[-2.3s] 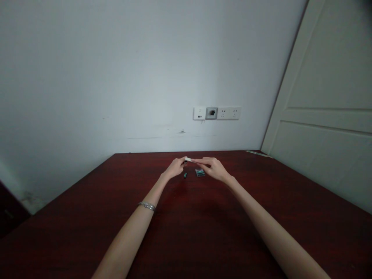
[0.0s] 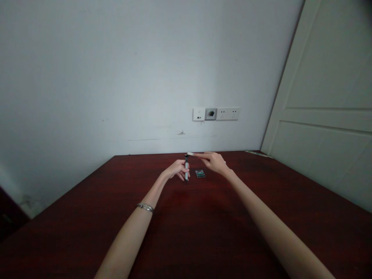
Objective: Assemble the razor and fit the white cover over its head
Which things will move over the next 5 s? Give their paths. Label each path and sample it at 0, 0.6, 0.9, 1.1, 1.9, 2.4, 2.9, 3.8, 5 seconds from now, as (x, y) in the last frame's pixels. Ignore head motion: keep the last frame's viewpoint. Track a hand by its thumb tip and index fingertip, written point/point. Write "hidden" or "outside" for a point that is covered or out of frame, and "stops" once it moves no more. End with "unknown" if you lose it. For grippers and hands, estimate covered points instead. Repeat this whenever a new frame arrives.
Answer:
grey and black razor handle: (187, 168) (185, 166) (188, 167) (185, 166) (187, 166) (186, 165) (184, 164) (187, 163) (187, 160)
white toothbrush: (202, 158) (204, 155) (203, 156) (205, 156) (200, 156) (206, 155) (204, 154) (200, 159) (197, 171)
left hand: (190, 171)/(188, 168) (189, 170)/(187, 167) (190, 170)/(189, 166) (189, 169)/(188, 166) (191, 170)/(189, 166) (189, 169)/(188, 166) (188, 166)/(188, 162) (189, 166)/(190, 162) (191, 162)/(191, 157)
right hand: (202, 158)/(195, 152) (203, 155)/(196, 150) (202, 157)/(195, 152) (205, 157)/(198, 151) (200, 157)/(193, 151) (206, 155)/(200, 150) (204, 153)/(198, 149) (200, 158)/(196, 150) (195, 168)/(191, 160)

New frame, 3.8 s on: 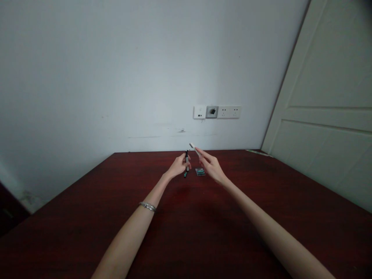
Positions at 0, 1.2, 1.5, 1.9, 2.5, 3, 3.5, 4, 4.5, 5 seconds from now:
white toothbrush: (201, 157) (197, 169) (196, 161) (195, 167) (201, 156) (204, 161) (201, 160) (209, 158) (202, 165) (199, 162)
right hand: (201, 156)/(197, 148) (195, 166)/(192, 158) (194, 159)/(191, 150) (193, 165)/(189, 155) (198, 154)/(193, 147) (202, 160)/(197, 153) (198, 161)/(190, 153) (207, 157)/(201, 150) (198, 157)/(194, 153) (197, 163)/(193, 152)

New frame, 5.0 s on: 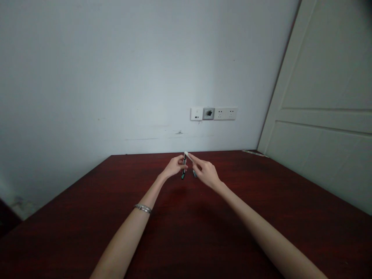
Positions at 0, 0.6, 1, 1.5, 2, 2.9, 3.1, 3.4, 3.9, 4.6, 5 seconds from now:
grey and black razor handle: (185, 163) (182, 158) (184, 159) (183, 160) (179, 157) (180, 160) (179, 161) stops
white toothbrush: (196, 164) (200, 161) (197, 160) (195, 161) (207, 159) (202, 170) (200, 175) (195, 182) (192, 184) stops
right hand: (194, 164)/(189, 154) (198, 161)/(194, 153) (194, 159)/(190, 154) (192, 163)/(186, 158) (204, 159)/(199, 154) (198, 169)/(196, 170) (197, 173)/(196, 174) (193, 179)/(194, 179) (191, 182)/(192, 182) (198, 170)/(196, 170) (199, 172)/(197, 172)

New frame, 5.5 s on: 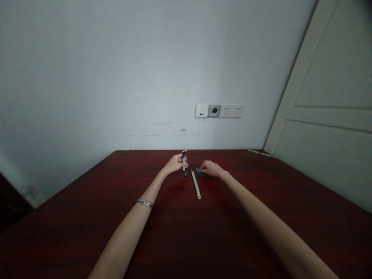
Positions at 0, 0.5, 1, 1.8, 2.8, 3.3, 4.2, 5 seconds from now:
black and green razor blade cartridge: hidden hidden (202, 167) (196, 157) (193, 160) (193, 162) (195, 157) (196, 157)
right hand: (201, 171)/(200, 171) (201, 171)/(200, 171) (202, 168)/(201, 169) (197, 157)/(196, 156) (194, 160)/(192, 160) (194, 163)/(190, 161) (198, 155)/(196, 158) (197, 154)/(196, 155)

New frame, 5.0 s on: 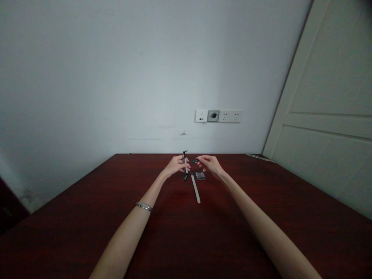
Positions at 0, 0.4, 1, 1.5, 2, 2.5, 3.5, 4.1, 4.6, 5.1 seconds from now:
grey and black razor handle: (185, 163) (185, 163) (185, 162) (184, 162) (190, 163) (192, 169) stops
black and green razor blade cartridge: (196, 161) (195, 161) (194, 159) (196, 156) (195, 151) (192, 155) (192, 158) stops
left hand: (190, 165)/(188, 162) (190, 165)/(188, 162) (190, 164)/(188, 162) (189, 161)/(187, 161) (196, 166)/(189, 165) (198, 171)/(190, 172) (196, 171)/(190, 172) (196, 171)/(191, 171) (196, 171)/(191, 172) (197, 170)/(194, 169)

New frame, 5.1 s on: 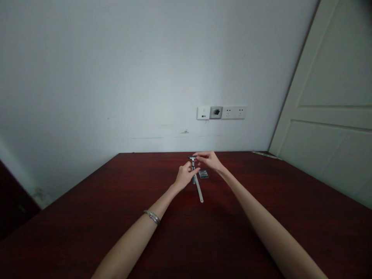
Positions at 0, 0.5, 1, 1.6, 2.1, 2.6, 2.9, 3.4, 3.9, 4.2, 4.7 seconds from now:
grey and black razor handle: (194, 169) (193, 168) (192, 168) (189, 166) (187, 163) (187, 162) (188, 163) (189, 162) (188, 164) (187, 166) (181, 177)
black and green razor blade cartridge: (192, 157) (192, 157) (192, 156) (191, 153) (188, 149) (186, 148) (186, 149) (189, 148) (187, 150) (185, 152) (181, 165)
left hand: (199, 169)/(197, 167) (199, 168)/(197, 163) (198, 169)/(197, 165) (195, 166)/(192, 166) (191, 159)/(191, 161) (191, 157)/(193, 160) (192, 157)/(194, 160) (190, 158)/(190, 161) (191, 159)/(188, 162) (188, 160)/(186, 166) (183, 173)/(180, 176)
right hand: (196, 158)/(193, 157) (196, 158)/(192, 157) (195, 158)/(192, 157) (199, 156)/(196, 152) (199, 156)/(199, 160) (187, 168)/(193, 174) (187, 170)/(193, 175) (189, 168)/(193, 172) (187, 170)/(192, 173) (184, 173)/(192, 178) (202, 161)/(208, 171)

